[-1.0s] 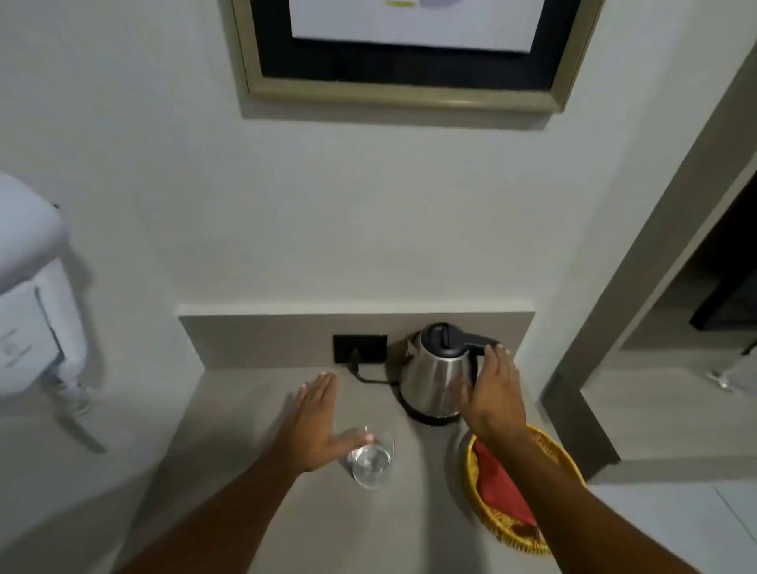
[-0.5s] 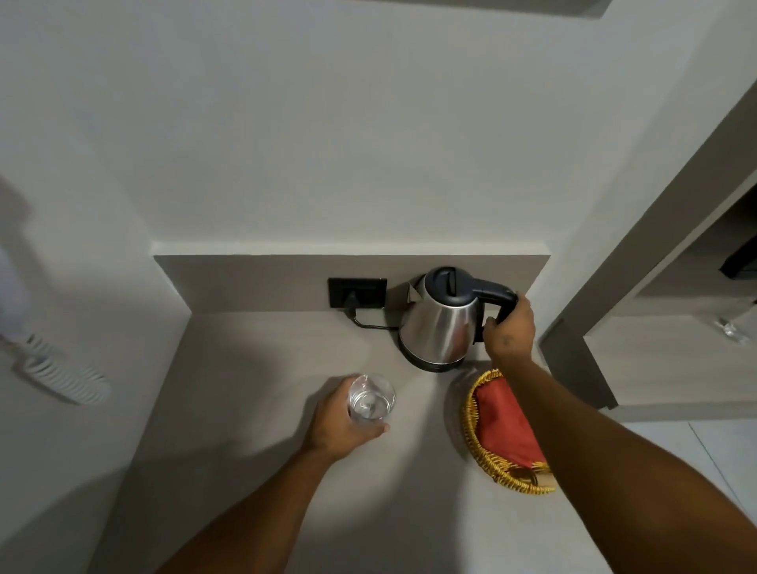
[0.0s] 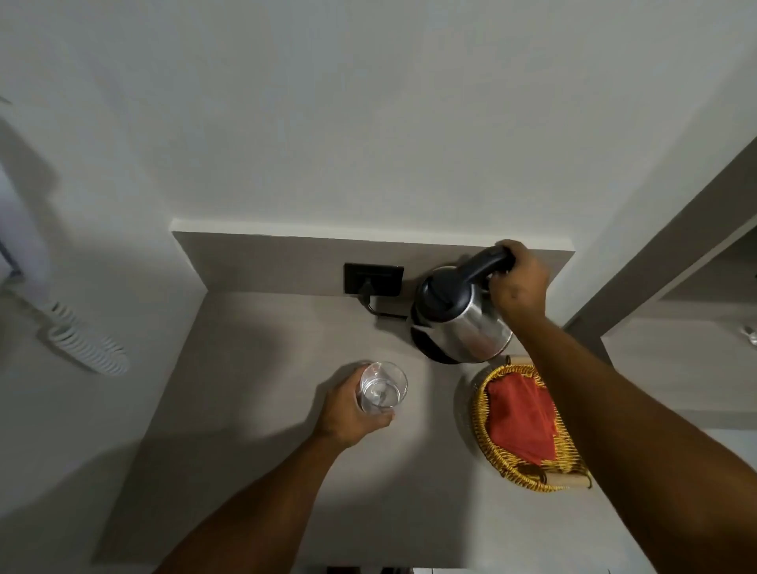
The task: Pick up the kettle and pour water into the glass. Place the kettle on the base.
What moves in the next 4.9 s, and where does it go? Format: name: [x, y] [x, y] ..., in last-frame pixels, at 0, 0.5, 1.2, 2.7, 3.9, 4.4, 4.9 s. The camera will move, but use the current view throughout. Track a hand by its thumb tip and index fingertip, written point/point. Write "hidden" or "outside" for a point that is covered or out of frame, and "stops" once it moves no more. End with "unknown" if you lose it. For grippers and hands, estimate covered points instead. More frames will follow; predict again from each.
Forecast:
stainless steel electric kettle: [464, 315] [437, 322] [437, 313] [443, 303] [460, 308] stops
red cloth: [520, 417] [520, 417] [520, 417] [520, 417] [520, 417] [520, 417] [517, 393]
left hand: [390, 425]/[376, 376] [389, 422]/[378, 373] [391, 419]/[378, 371] [394, 422]/[381, 376] [390, 418]/[375, 368] [392, 418]/[377, 370] [384, 426]/[350, 362]
right hand: [500, 272]/[495, 248] [443, 287]/[433, 255] [418, 309]/[410, 267] [418, 289]/[405, 252] [519, 300]/[526, 281] [514, 300]/[533, 285] [499, 389]/[531, 386]

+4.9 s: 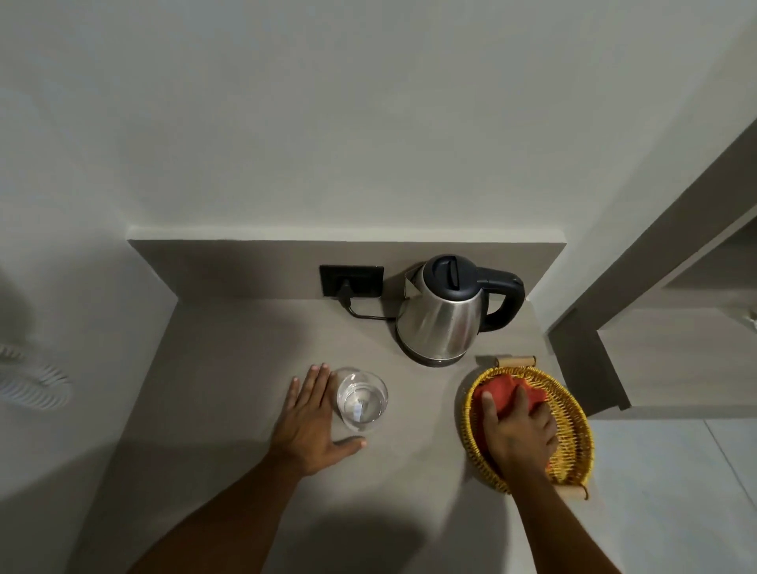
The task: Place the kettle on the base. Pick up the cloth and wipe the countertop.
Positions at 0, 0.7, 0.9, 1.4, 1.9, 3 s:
clear drinking glass: [361, 400] [361, 401] [343, 398] [267, 394] [280, 402] [346, 400]
red cloth: [506, 400] [408, 403] [398, 409] [386, 382] [358, 382] [514, 397]
left hand: [366, 439]/[330, 370] [378, 433]/[360, 380] [363, 428]/[344, 380] [289, 419]/[261, 373] [304, 428]/[283, 385] [364, 438]/[342, 381]
right hand: [488, 394]/[523, 388] [394, 410]/[413, 388] [385, 430]/[406, 399] [370, 397]/[387, 368] [339, 399]/[354, 368] [490, 392]/[517, 386]

